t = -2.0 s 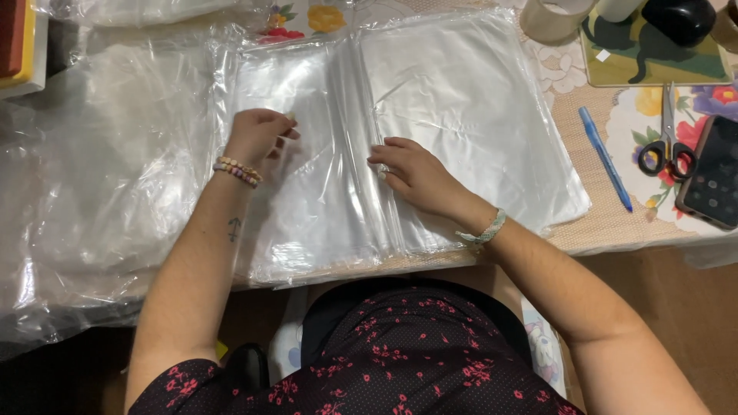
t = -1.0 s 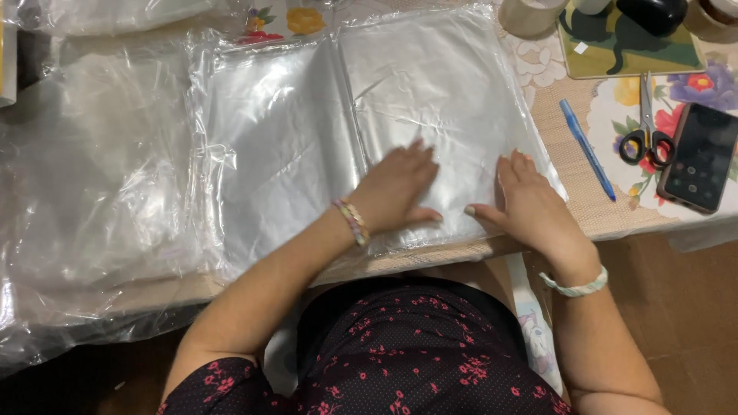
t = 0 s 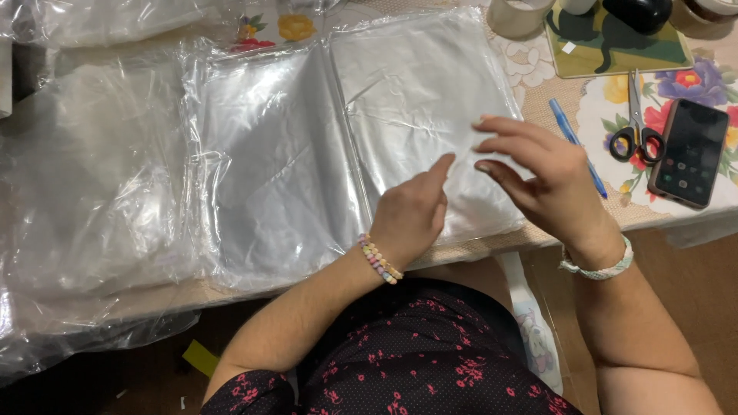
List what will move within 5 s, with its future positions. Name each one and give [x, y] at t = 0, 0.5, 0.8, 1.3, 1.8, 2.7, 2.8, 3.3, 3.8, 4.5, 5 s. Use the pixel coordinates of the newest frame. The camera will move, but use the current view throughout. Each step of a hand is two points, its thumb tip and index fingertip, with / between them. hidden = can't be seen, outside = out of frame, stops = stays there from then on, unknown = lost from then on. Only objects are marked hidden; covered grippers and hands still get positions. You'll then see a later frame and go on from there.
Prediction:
left hand: [436, 196]/[452, 157] [239, 248]/[239, 233] [239, 264]/[242, 253] [240, 282]/[200, 243] [435, 237]/[436, 221] [433, 225]/[432, 225] [430, 218]/[434, 213] [434, 207]/[429, 202] [422, 142]/[421, 144] [218, 153]/[216, 141] [405, 74]/[392, 63]
right hand: [478, 164]/[478, 149] [491, 204]/[477, 174] [501, 237]/[476, 177] [509, 226]/[494, 201] [459, 233]/[448, 214] [462, 211]/[465, 209] [471, 200]/[467, 203] [495, 106]/[498, 130] [462, 128]/[468, 108] [468, 67]/[472, 45] [428, 73]/[443, 34]

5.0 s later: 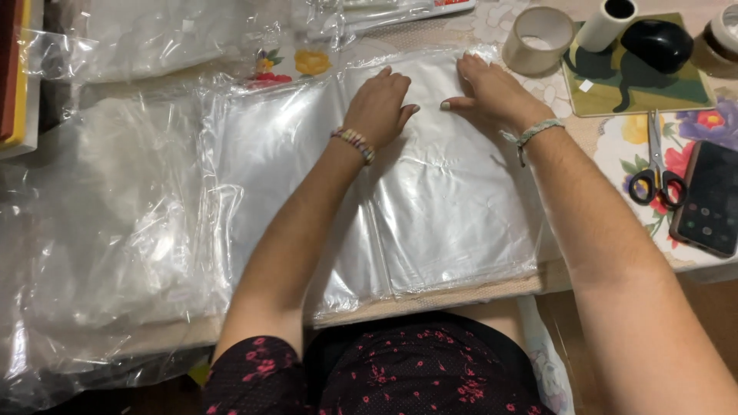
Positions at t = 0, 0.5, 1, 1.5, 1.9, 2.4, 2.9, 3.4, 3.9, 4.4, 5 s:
left hand: [419, 108]/[407, 97] [426, 83]/[434, 51] [407, 69]/[395, 83] [353, 157]/[360, 160] [217, 107]/[219, 115] [360, 99]/[353, 116] [410, 109]/[416, 110] [398, 89]/[409, 102] [362, 116]/[362, 116] [217, 102]/[207, 99] [394, 86]/[406, 103]
right hand: [443, 107]/[458, 69] [451, 91]/[476, 49] [460, 92]/[461, 86] [423, 132]/[415, 109] [452, 101]/[473, 82] [455, 89]/[458, 49] [434, 124]/[428, 111] [440, 125]/[428, 110] [459, 115]/[451, 77] [467, 78]/[488, 40] [422, 130]/[440, 59]

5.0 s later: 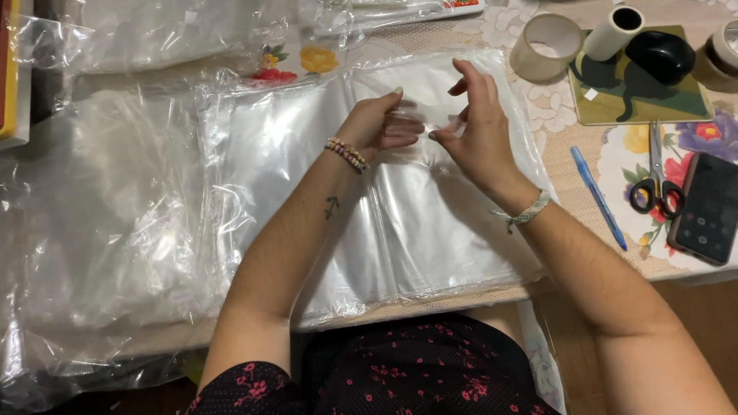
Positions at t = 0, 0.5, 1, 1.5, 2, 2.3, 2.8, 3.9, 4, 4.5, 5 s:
left hand: [405, 89]/[415, 105] [394, 135]/[396, 128] [236, 121]/[241, 117] [203, 93]/[211, 76] [407, 68]/[416, 100] [413, 104]/[414, 101] [245, 100]/[250, 108] [340, 143]/[341, 139] [302, 134]/[302, 124] [383, 127]/[359, 131] [383, 118]/[370, 128]
right hand: [433, 133]/[455, 64] [446, 105]/[458, 81] [495, 79]/[488, 77] [489, 88]/[491, 79] [447, 112]/[454, 93] [441, 125]/[446, 102] [489, 76]/[485, 79] [397, 169]/[390, 157] [425, 132]/[424, 113] [424, 141]/[431, 102] [452, 132]/[444, 134]

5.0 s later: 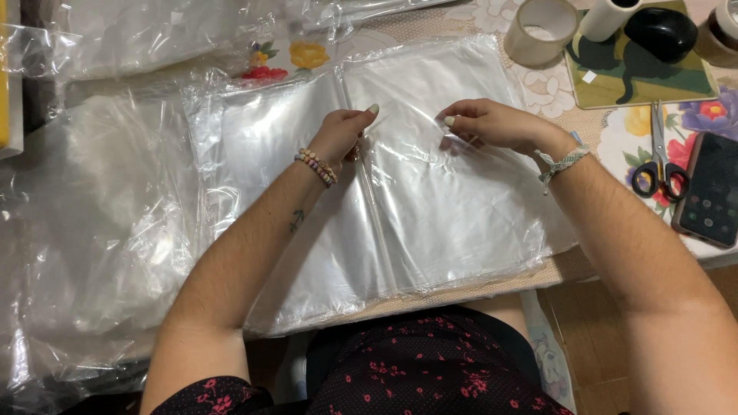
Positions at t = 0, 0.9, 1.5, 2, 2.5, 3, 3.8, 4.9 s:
left hand: [375, 112]/[363, 123] [209, 110]/[212, 118] [360, 90]/[371, 117] [360, 138]/[360, 129] [233, 128]/[234, 125] [233, 97]/[205, 82] [307, 143]/[310, 144] [321, 98]/[306, 103]
right hand: [446, 123]/[438, 125] [453, 100]/[476, 80] [446, 107]/[444, 60] [433, 112]/[434, 101] [451, 101]/[478, 82] [461, 94]/[473, 46] [445, 94]/[448, 86] [461, 86]/[458, 50]

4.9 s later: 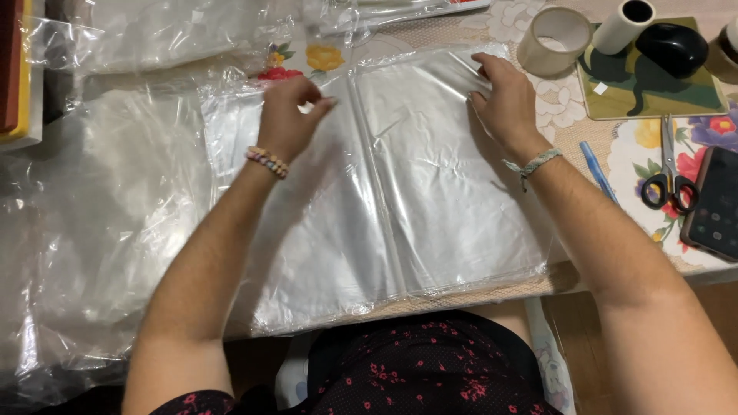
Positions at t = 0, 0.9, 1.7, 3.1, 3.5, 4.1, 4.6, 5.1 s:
left hand: [338, 100]/[324, 104] [425, 120]/[419, 119] [281, 113]/[283, 116] [407, 92]/[408, 108] [407, 101]/[402, 110] [288, 135]/[286, 127] [285, 83]/[277, 70] [414, 111]/[410, 112]
right hand: [475, 93]/[475, 58] [440, 160]/[449, 103] [480, 86]/[478, 79] [448, 152]/[456, 100] [459, 141]/[468, 85] [485, 107]/[484, 80] [493, 97]/[480, 76] [477, 128]/[451, 103]

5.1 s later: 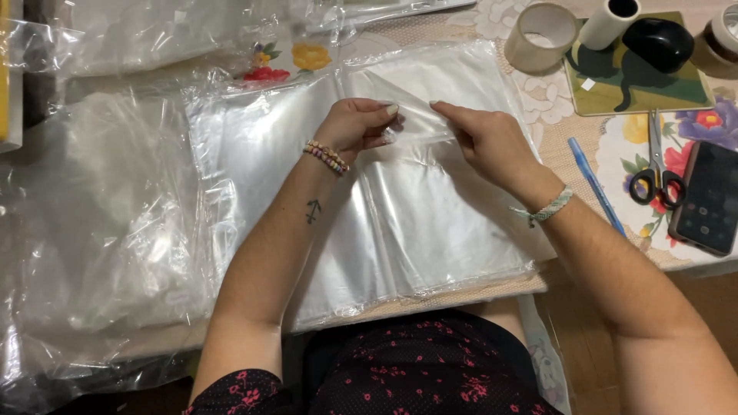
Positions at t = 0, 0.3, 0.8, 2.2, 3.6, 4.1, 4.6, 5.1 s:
left hand: [398, 110]/[395, 112] [396, 99]/[377, 119] [408, 119]/[397, 108] [268, 79]/[258, 79] [375, 110]/[380, 113] [241, 115]/[232, 119] [385, 72]/[404, 99] [390, 90]/[391, 103]
right hand: [461, 126]/[434, 102] [461, 125]/[445, 103] [466, 119]/[474, 80] [472, 98]/[468, 85] [465, 121]/[466, 92] [475, 103]/[484, 84] [453, 114]/[451, 115] [454, 125]/[461, 119]

